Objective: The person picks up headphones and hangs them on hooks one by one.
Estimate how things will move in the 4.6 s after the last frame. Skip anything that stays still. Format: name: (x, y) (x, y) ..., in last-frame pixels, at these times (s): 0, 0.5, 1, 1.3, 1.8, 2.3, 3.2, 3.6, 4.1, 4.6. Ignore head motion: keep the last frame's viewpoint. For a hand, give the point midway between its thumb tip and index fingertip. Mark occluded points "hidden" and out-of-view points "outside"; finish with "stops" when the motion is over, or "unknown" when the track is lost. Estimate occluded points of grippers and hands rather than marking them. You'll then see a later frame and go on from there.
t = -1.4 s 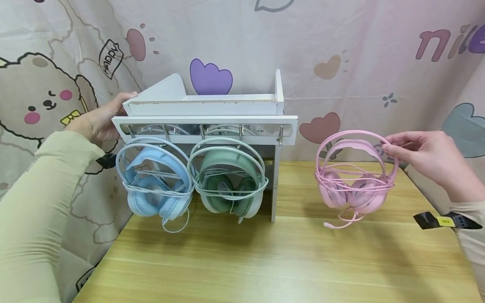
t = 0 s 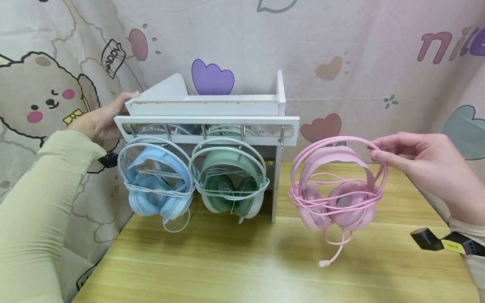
pink headphones with microphone: (337, 190) (329, 189) (320, 187) (316, 184) (314, 179) (315, 177) (310, 183) (310, 182) (310, 182) hidden
right hand: (372, 152) (366, 153) (360, 146) (355, 143) (351, 139) (354, 143) (348, 155) (348, 157) (350, 160) unknown

